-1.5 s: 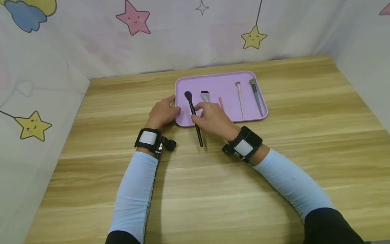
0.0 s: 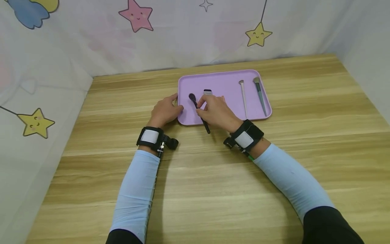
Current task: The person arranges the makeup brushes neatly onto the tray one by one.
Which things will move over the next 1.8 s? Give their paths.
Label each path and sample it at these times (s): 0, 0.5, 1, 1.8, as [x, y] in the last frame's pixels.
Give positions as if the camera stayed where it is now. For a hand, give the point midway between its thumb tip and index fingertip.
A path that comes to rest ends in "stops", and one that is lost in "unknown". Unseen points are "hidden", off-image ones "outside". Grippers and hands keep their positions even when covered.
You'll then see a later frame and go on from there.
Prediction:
black makeup brush: [200, 113] [200, 110] [197, 105] [193, 102]

